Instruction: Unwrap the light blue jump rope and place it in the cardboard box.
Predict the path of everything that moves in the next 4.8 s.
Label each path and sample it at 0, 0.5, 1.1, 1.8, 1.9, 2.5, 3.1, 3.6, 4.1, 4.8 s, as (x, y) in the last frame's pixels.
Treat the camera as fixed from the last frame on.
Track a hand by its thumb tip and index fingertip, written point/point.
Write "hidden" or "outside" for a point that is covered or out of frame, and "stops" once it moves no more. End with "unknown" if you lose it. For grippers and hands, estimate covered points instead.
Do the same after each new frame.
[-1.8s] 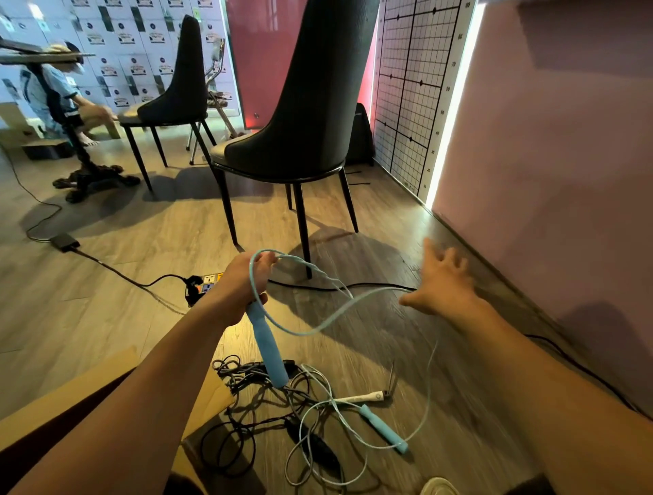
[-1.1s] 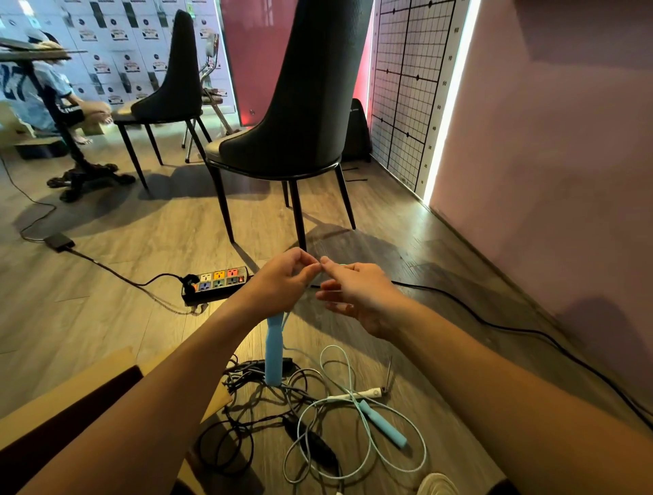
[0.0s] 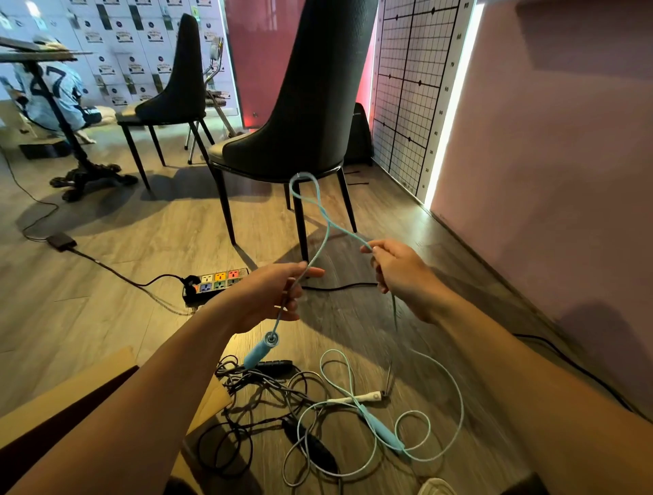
light blue jump rope: (331, 225) (325, 350) (289, 383) (281, 311) (290, 273) (267, 248) (251, 235) (311, 276) (261, 226) (316, 269)
left hand: (308, 266)/(326, 274) (307, 258)/(306, 258) (319, 263)/(320, 265) (299, 286)/(301, 271) (300, 282)/(300, 264) (279, 220)/(290, 216) (253, 207)/(260, 211) (306, 220)/(320, 276) (248, 211)/(261, 199) (318, 238)/(336, 266)
right hand: (375, 246)/(358, 254) (375, 224)/(362, 252) (350, 262)/(361, 200) (383, 212)/(373, 216) (393, 208)/(383, 222) (370, 243)/(354, 237) (318, 277)/(323, 285) (348, 234)/(374, 254) (318, 289)/(336, 309) (356, 231)/(395, 255)

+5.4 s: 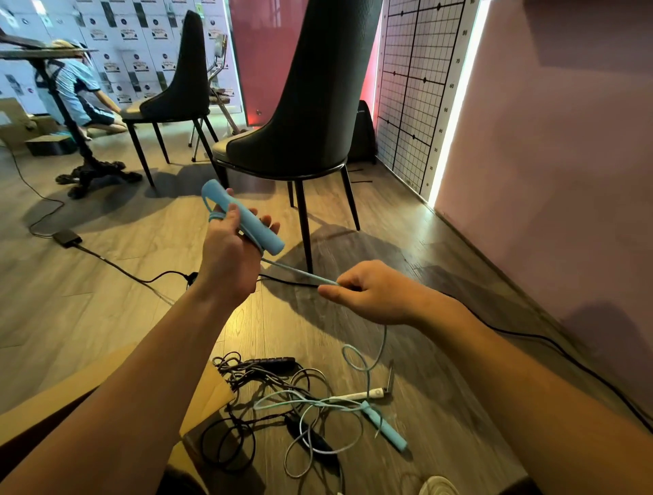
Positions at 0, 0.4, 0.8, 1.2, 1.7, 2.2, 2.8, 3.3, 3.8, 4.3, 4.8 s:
light blue jump rope: (245, 218) (312, 271) (304, 253) (261, 216) (327, 268) (258, 237) (281, 235) (297, 288) (267, 224) (215, 235) (250, 255)
left hand: (239, 206)/(247, 197) (320, 234)/(339, 274) (302, 221)/(317, 240) (247, 202)/(262, 193) (326, 255)/(311, 298) (256, 204)/(274, 208) (299, 240)/(294, 259) (314, 235)/(306, 295) (246, 209)/(262, 205) (221, 223)/(233, 234) (267, 257)/(269, 274)
right hand: (319, 284)/(346, 308) (332, 247)/(357, 246) (344, 234)/(376, 266) (316, 275)/(337, 299) (346, 261)/(361, 259) (352, 260)/(347, 260) (326, 286)/(346, 295) (370, 255)/(381, 243) (337, 277)/(335, 297) (373, 240)/(366, 263) (431, 193)/(428, 232)

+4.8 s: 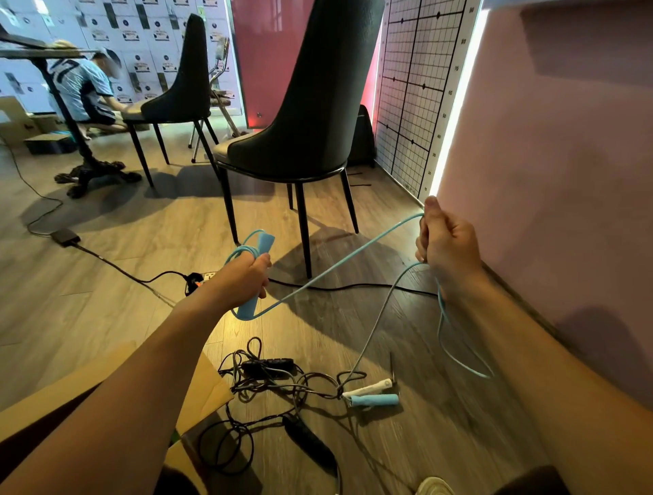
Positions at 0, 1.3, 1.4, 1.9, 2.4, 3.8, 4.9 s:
light blue jump rope: (253, 255) (309, 288) (296, 263) (250, 226) (306, 300) (173, 238) (277, 231)
left hand: (269, 257)/(271, 274) (325, 247)/(326, 292) (302, 223)/(307, 253) (237, 210)/(250, 208) (327, 258)/(315, 311) (132, 234)/(162, 227) (260, 202)/(285, 209)
right hand: (430, 197)/(427, 235) (475, 206)/(448, 225) (435, 221)/(421, 245) (326, 286)/(339, 303) (336, 270)/(337, 268) (388, 294)/(405, 311) (361, 252)/(366, 282)

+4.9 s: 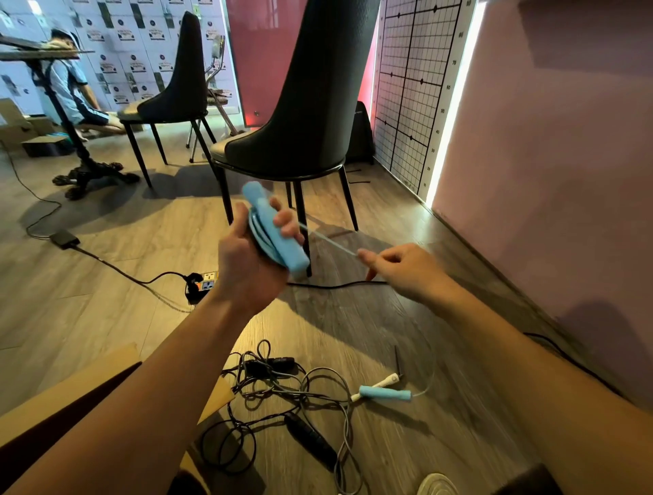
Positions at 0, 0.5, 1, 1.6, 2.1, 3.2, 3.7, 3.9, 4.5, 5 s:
light blue jump rope: (273, 230) (255, 234) (311, 272) (258, 234) (313, 297) (282, 263) (277, 228) (269, 229) (207, 230) (28, 278)
left hand: (255, 201)/(281, 207) (275, 236)/(283, 246) (314, 236)/(336, 269) (265, 224)/(277, 230) (332, 257)/(338, 305) (253, 208)/(263, 222) (251, 206)/(263, 223) (247, 208)/(257, 225) (182, 209)/(190, 234) (13, 248)/(31, 283)
right hand: (359, 249)/(365, 279) (339, 269)/(337, 274) (350, 242)/(360, 263) (338, 272)/(352, 287) (348, 248)/(367, 258) (332, 310)/(303, 286) (305, 247)/(292, 272) (297, 239)/(277, 254) (240, 240)/(232, 255) (69, 273)/(80, 288)

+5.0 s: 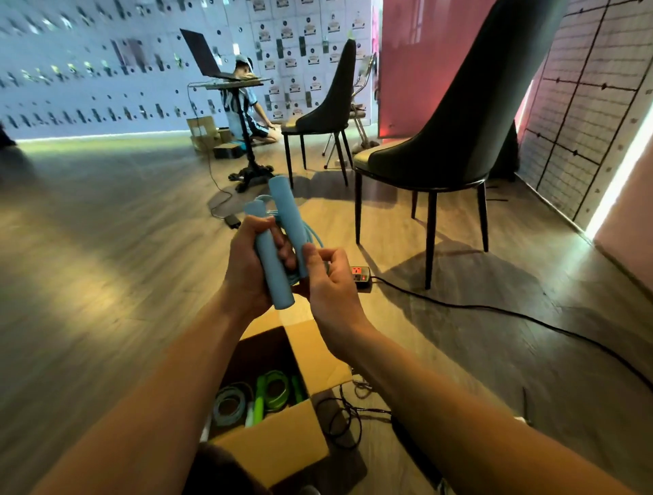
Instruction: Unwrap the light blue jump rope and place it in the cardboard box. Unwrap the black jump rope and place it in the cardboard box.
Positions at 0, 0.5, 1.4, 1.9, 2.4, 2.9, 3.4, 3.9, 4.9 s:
light blue jump rope: (284, 240) (243, 297) (221, 421) (223, 435) (221, 434) (221, 434) (221, 434) (221, 434) hidden
black jump rope: (362, 413) (362, 413) (362, 413) (362, 413) (362, 413) (362, 413) (362, 413) (373, 408) (436, 329)
left hand: (274, 219)/(281, 243) (236, 284)/(243, 298) (221, 414)/(212, 430) (226, 425)/(207, 437) (238, 404)/(224, 415) (347, 371)/(338, 374) (415, 423)/(410, 417) (410, 455)/(401, 445) (436, 250)/(439, 242)
right hand: (304, 241)/(302, 253) (254, 293)/(259, 300) (227, 422)/(233, 432) (234, 439)/(245, 422) (243, 397)/(247, 393) (353, 363)/(356, 361) (422, 415)/(424, 416) (434, 446)/(426, 441) (474, 294)/(470, 305)

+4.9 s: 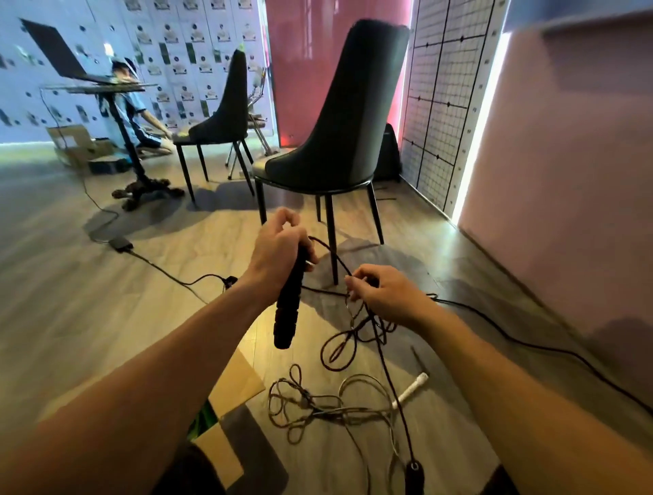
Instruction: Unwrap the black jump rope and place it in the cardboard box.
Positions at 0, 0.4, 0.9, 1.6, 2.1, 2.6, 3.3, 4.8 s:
black jump rope: (332, 316) (355, 311) (378, 269) (339, 316) (356, 297) (364, 289) (319, 270) (336, 258)
left hand: (311, 242)/(312, 234) (348, 251)/(353, 274) (295, 247)/(302, 256) (339, 241)/(341, 261) (345, 255)/(340, 264) (344, 263)/(343, 273) (329, 215)/(330, 223) (262, 199)/(314, 206)
right hand: (349, 277)/(349, 287) (367, 276)/(369, 272) (416, 236)/(417, 233) (344, 267)/(341, 267) (360, 227)/(364, 249) (387, 209)/(388, 229) (372, 267)/(386, 285) (374, 253)/(368, 242)

